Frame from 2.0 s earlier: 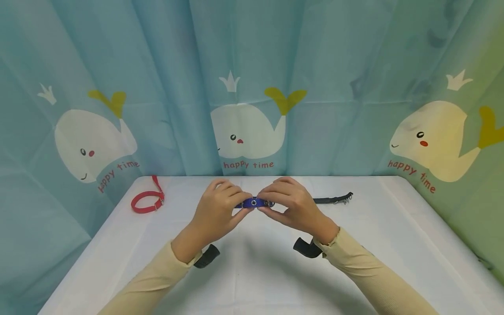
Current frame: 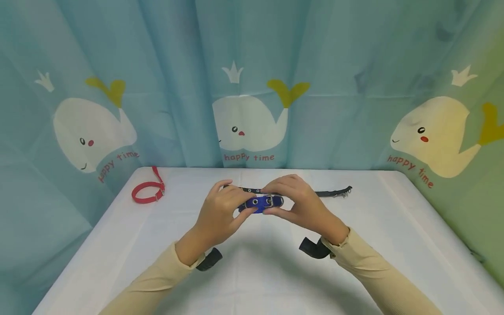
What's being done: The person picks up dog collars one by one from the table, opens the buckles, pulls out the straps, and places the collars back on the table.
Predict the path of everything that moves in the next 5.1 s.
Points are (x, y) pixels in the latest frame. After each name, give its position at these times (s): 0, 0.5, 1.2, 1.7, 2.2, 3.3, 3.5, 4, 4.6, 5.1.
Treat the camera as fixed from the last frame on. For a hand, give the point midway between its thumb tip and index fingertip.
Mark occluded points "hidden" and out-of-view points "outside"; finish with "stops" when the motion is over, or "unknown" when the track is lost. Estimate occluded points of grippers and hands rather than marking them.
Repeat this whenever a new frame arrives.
blue dog collar: (260, 204) (260, 209) (266, 209) (269, 210) (270, 210) (277, 208) (278, 211) (274, 210) (272, 205) (275, 212)
left hand: (255, 204) (260, 205) (261, 210) (263, 209) (267, 209) (270, 213) (270, 214) (267, 214) (262, 209) (266, 216)
right hand: (264, 204) (269, 205) (273, 209) (276, 213) (273, 208) (285, 213) (289, 215) (282, 214) (281, 207) (279, 231)

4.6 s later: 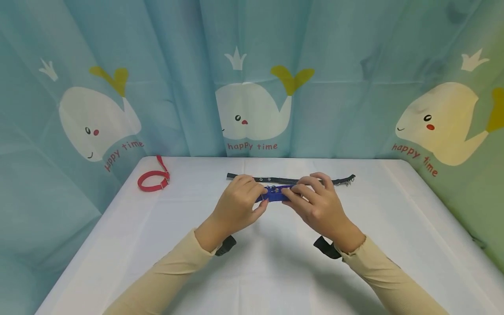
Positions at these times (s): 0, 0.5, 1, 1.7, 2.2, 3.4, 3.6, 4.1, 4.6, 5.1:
blue dog collar: (275, 193) (278, 200) (282, 209) (284, 199) (289, 198) (284, 196) (283, 197) (274, 196) stops
left hand: (265, 197) (269, 204) (273, 214) (278, 198) (277, 196) (275, 197) (272, 198) (269, 198) stops
right hand: (284, 195) (282, 217) (289, 199) (288, 196) (295, 193) (293, 198) (293, 199) (285, 198) (287, 199) (284, 202)

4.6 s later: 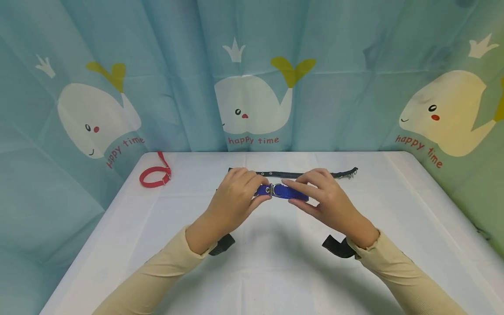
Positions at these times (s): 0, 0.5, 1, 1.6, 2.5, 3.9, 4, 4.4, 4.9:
left hand: (268, 193) (265, 194) (265, 193) (267, 190) (278, 191) (276, 192) stops

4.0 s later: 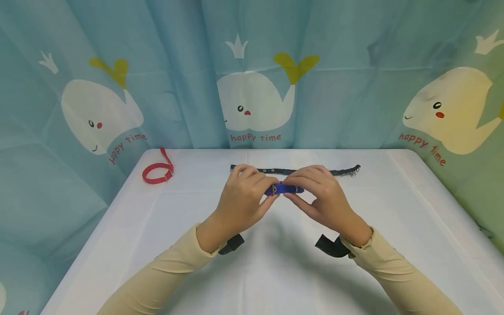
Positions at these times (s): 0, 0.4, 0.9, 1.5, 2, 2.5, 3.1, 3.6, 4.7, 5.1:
blue dog collar: (282, 188) (282, 191) (280, 192) (280, 198) (284, 201) (283, 201) (279, 197) (279, 194) (279, 196) (279, 198)
left hand: (278, 189) (279, 190) (276, 192) (277, 196) (280, 201) (279, 200) (277, 196) stops
right hand: (285, 189) (283, 191) (284, 191) (285, 197) (286, 203) (287, 200) (285, 197) stops

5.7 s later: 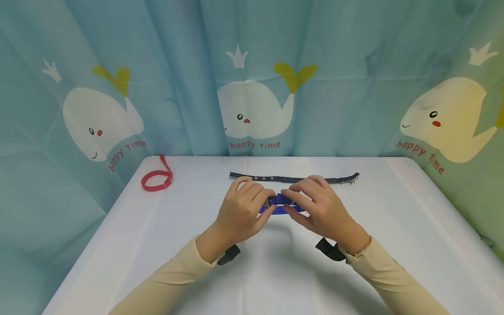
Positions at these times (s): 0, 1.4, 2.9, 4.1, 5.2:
blue dog collar: (279, 203) (276, 208) (294, 192) (301, 193) (299, 194)
left hand: (274, 201) (273, 202) (244, 198) (246, 197) (185, 169)
right hand: (283, 201) (282, 203) (362, 191) (366, 194) (336, 180)

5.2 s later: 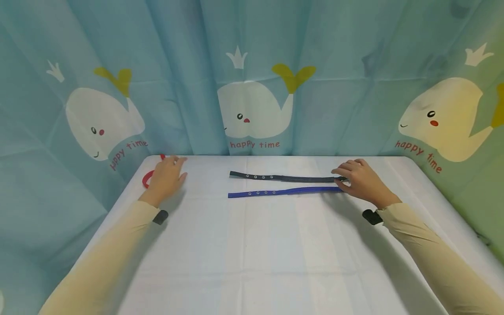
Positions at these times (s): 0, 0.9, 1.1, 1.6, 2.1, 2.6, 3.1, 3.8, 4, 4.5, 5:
red dog collar: (149, 179) (157, 178) (157, 177) (157, 178) (174, 171) (213, 180) (241, 191) (256, 194) (255, 198) (258, 200) (256, 191)
left hand: (186, 168) (158, 186) (157, 188) (157, 192) (173, 184) (212, 194) (237, 205) (249, 200) (254, 201) (257, 204) (254, 198)
right hand: (334, 179) (238, 194) (244, 196) (249, 197) (249, 196) (245, 185) (257, 193) (276, 195) (277, 195) (274, 201) (274, 196)

